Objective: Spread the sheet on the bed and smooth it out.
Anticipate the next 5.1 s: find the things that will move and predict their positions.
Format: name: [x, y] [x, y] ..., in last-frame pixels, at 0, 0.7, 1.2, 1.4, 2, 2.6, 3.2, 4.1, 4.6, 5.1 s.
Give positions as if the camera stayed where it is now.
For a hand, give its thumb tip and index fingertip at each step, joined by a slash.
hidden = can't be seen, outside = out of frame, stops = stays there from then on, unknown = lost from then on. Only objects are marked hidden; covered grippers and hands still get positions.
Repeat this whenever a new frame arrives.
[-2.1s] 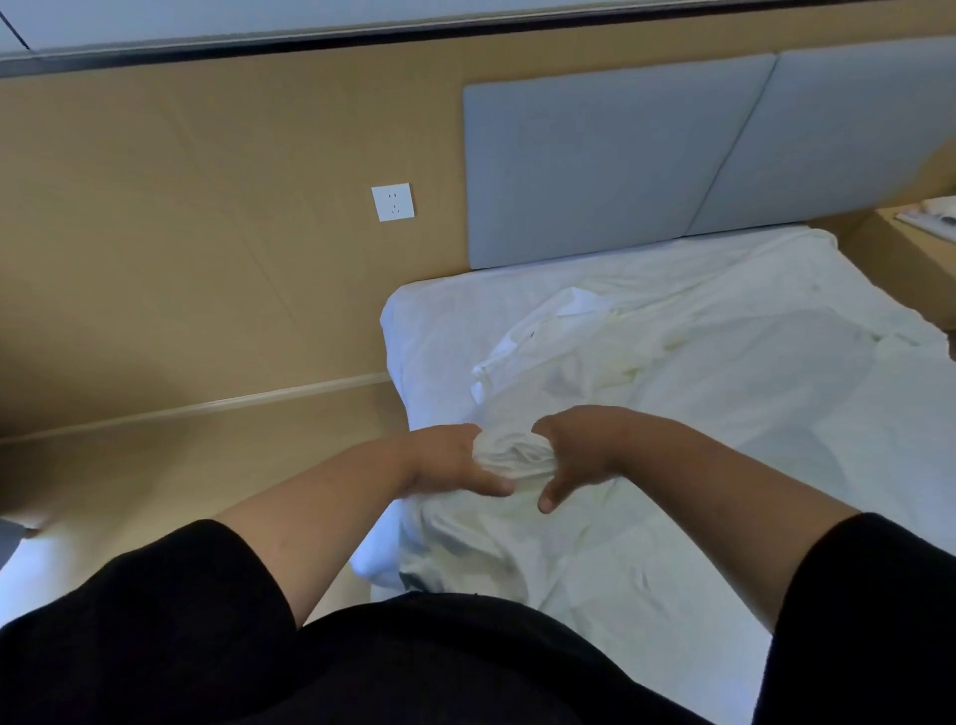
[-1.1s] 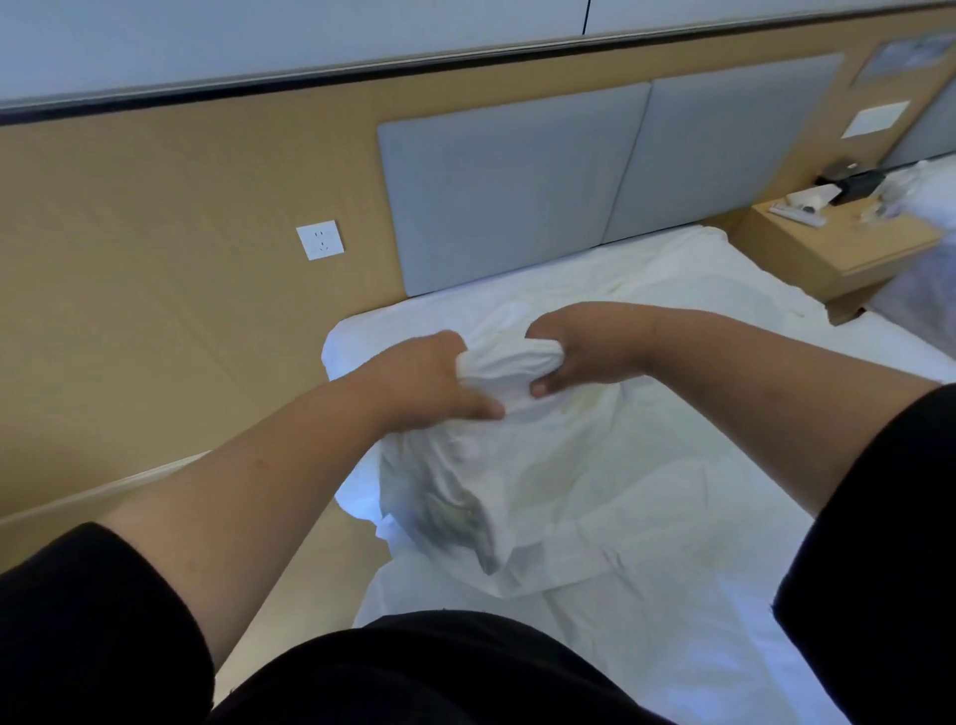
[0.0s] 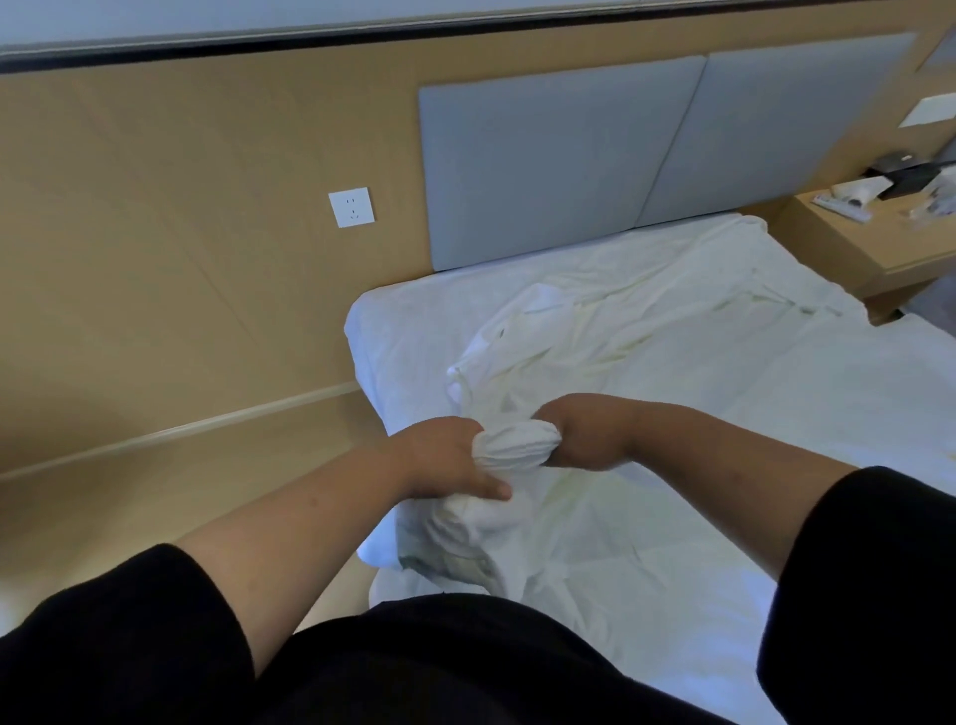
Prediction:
white sheet (duvet cover): [583, 351] [573, 358] [569, 355] [558, 372] [553, 404] [528, 456] [500, 349] [484, 307] [541, 341] [559, 368]
left hand: [508, 483]/[486, 466] [445, 452]/[441, 444] [515, 454]/[519, 414] [474, 463]/[466, 470] [532, 538]/[532, 547] [429, 494]/[404, 468] [337, 313]/[333, 316] [430, 456]/[450, 400] [421, 477]/[406, 479] [435, 523]/[427, 509]
right hand: [532, 461]/[534, 450] [538, 463]/[532, 448] [505, 438]/[505, 421] [548, 495]/[536, 482] [563, 572]/[555, 552] [518, 598]/[509, 585] [494, 513]/[472, 491] [442, 432]/[440, 383] [454, 472]/[463, 474] [501, 516]/[512, 508]

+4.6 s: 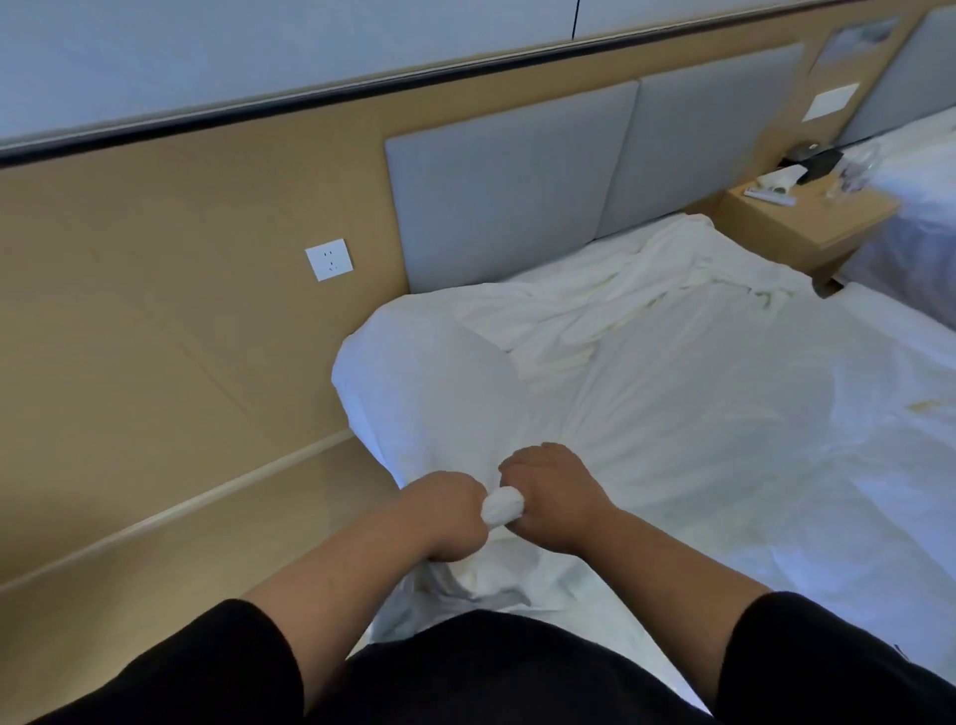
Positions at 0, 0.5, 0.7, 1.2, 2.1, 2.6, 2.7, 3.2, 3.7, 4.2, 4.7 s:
white sheet (duvet cover): [568, 366] [588, 389] [600, 392] [609, 382] [619, 393] [612, 398] [619, 399] [632, 398] [638, 398] [628, 386] [643, 391]
left hand: [477, 519]/[465, 525] [501, 562]/[489, 550] [485, 526]/[494, 532] [504, 511]/[491, 482] [510, 522]/[514, 528] [516, 537]/[500, 521] [504, 522]/[511, 505] [548, 573]/[567, 542] [553, 548]/[569, 532] [553, 549]/[532, 520] [540, 543]/[561, 509]
right hand: [507, 508]/[516, 508] [559, 543]/[567, 532] [547, 545]/[561, 539] [546, 524]/[553, 505] [566, 540]/[588, 536] [555, 544]/[575, 545] [564, 565]/[574, 547] [591, 538]/[570, 528] [590, 553]/[593, 545] [587, 515]/[592, 517] [575, 494]/[560, 464]

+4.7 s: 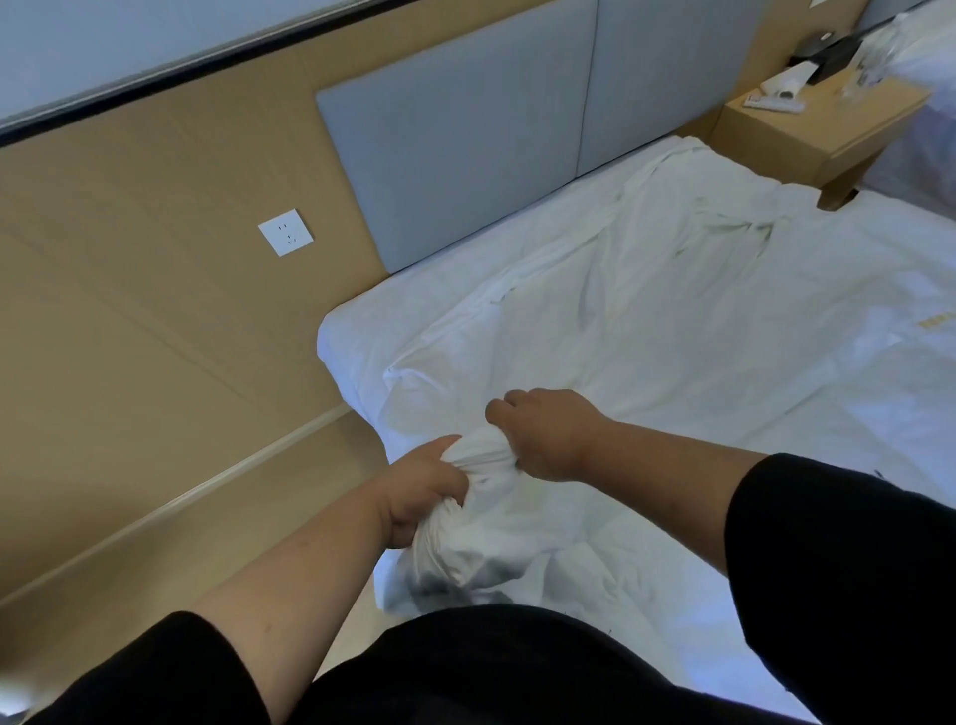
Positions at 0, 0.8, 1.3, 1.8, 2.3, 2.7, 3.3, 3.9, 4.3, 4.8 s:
white sheet (duvet cover): [575, 336] [586, 341] [577, 343] [576, 338] [589, 333] [584, 330] [563, 317] [566, 317] [576, 301] [576, 316]
left hand: [462, 503]/[493, 467] [490, 503]/[520, 471] [488, 459]/[469, 421] [472, 497]/[502, 464] [502, 469]/[497, 475] [525, 479]/[520, 451] [443, 410]/[444, 402] [498, 479]/[479, 408] [509, 422]/[513, 402] [501, 425]/[466, 409]
right hand: [514, 450]/[499, 421] [543, 501]/[523, 484] [515, 484]/[516, 476] [521, 462]/[495, 446] [556, 498]/[557, 482] [531, 473]/[524, 460] [523, 445]/[525, 447] [551, 424]/[537, 429] [540, 430]/[521, 404] [540, 448]/[536, 444]

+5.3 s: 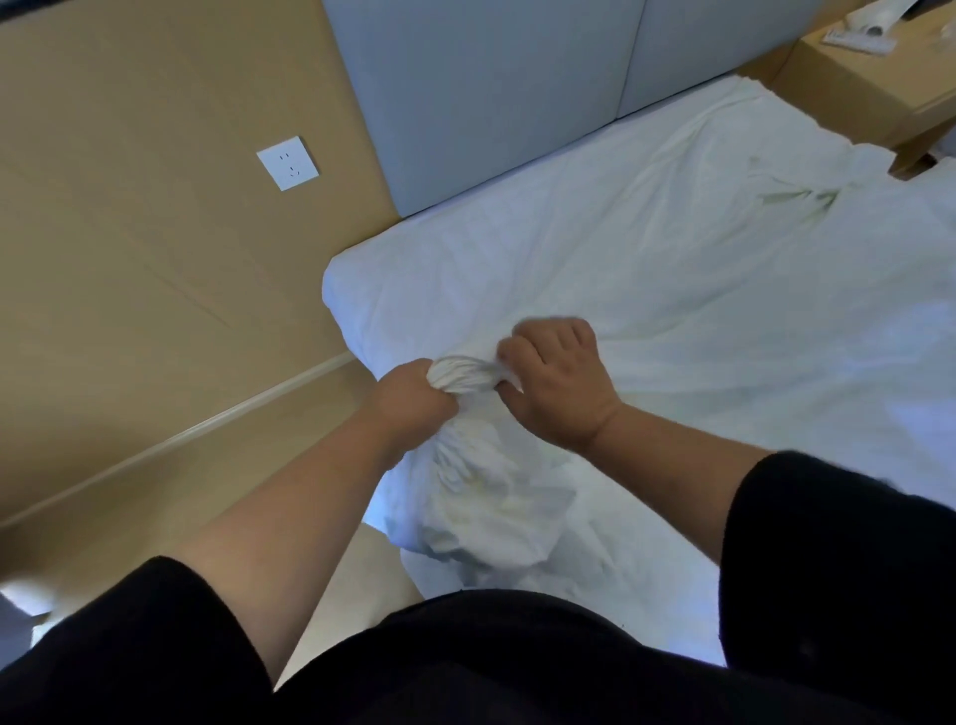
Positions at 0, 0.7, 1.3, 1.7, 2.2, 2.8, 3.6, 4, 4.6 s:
white sheet (duvet cover): [612, 284] [618, 327] [572, 309] [559, 317] [579, 318] [601, 289] [386, 183] [412, 187] [442, 210]
left hand: [452, 402]/[457, 392] [460, 439]/[451, 424] [428, 437]/[429, 430] [428, 469]/[462, 429] [453, 392]/[445, 386] [497, 414]/[487, 388] [305, 119]/[292, 105] [335, 256]/[336, 254] [432, 346]/[443, 337]
right hand: [510, 378]/[511, 354] [496, 515]/[499, 477] [504, 412]/[537, 352] [499, 419]/[491, 406] [512, 470]/[503, 441] [549, 367]/[548, 365] [417, 130]/[414, 113] [371, 310]/[398, 290] [421, 400]/[457, 395]

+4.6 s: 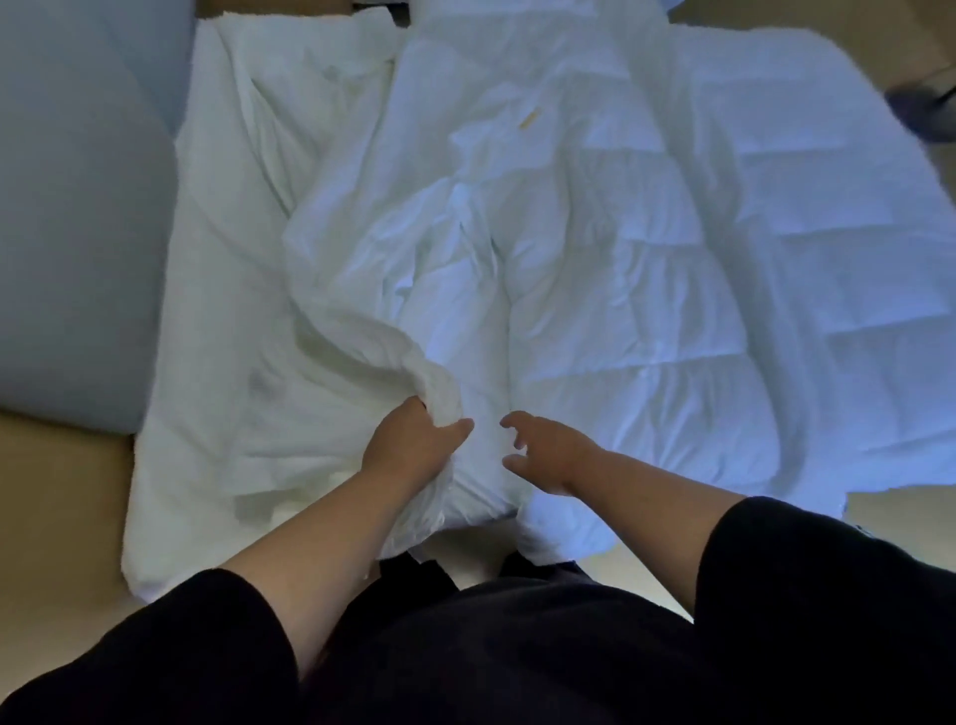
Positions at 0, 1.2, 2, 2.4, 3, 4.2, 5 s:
white sheet (duvet cover): [291, 329] [631, 343] [429, 226] [273, 233] [314, 246] [208, 374] [222, 394]
white quilted duvet: [657, 269] [799, 367] [865, 191] [677, 215] [687, 134] [381, 317] [332, 342]
left hand: [471, 414]/[446, 405] [697, 407]/[675, 402] [544, 306]/[550, 334] [392, 346]/[403, 343] [425, 334]/[431, 318] [214, 453]/[193, 427] [228, 423]/[231, 433]
right hand: [503, 457]/[501, 421] [798, 467]/[792, 472] [533, 354]/[561, 370] [456, 335]/[468, 282] [461, 388]/[427, 234] [268, 505]/[280, 494] [263, 477]/[246, 475]

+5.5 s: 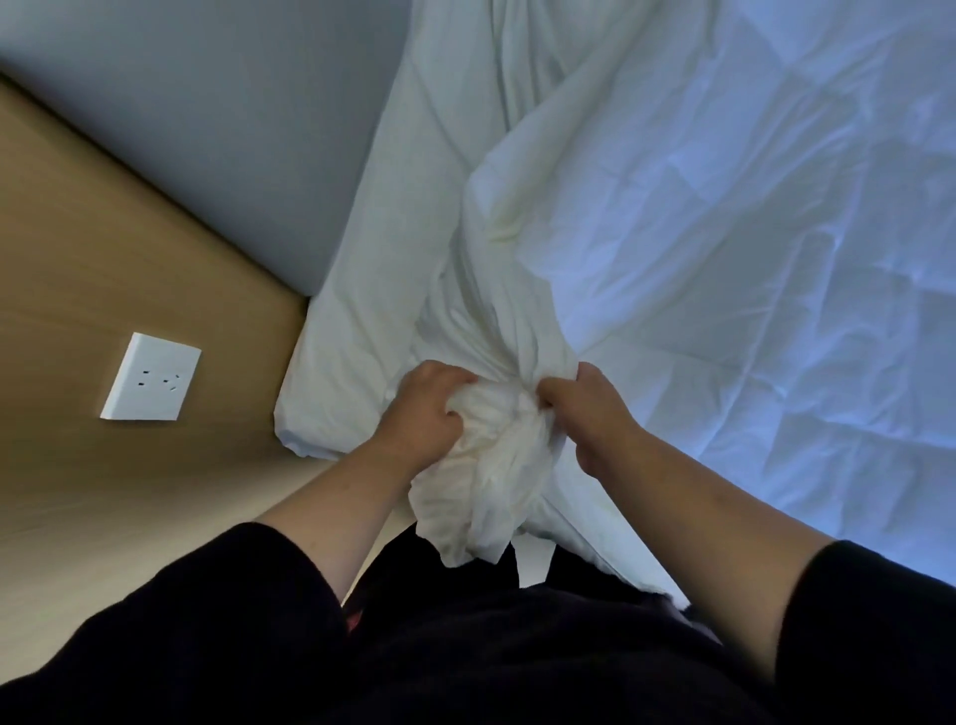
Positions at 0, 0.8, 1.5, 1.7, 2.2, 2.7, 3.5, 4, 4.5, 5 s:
white sheet (duvet cover): [471, 314] [567, 328] [647, 261] [630, 250] [541, 294] [588, 220] [576, 281] [567, 287] [545, 294] [637, 266]
left hand: [446, 420]/[467, 381] [499, 367]/[497, 353] [764, 371]/[693, 403] [717, 373]/[676, 387] [530, 364]/[529, 370] [711, 385]/[713, 347] [508, 362]/[518, 361] [567, 410]/[565, 402] [522, 410]/[530, 384] [519, 265]/[552, 268]
right hand: [544, 399]/[533, 388] [771, 375]/[775, 354] [646, 489]/[707, 397] [723, 443]/[739, 461] [633, 425]/[640, 418] [622, 421]/[612, 381] [710, 380]/[714, 397] [637, 378]/[627, 368] [575, 440]/[566, 406] unknown

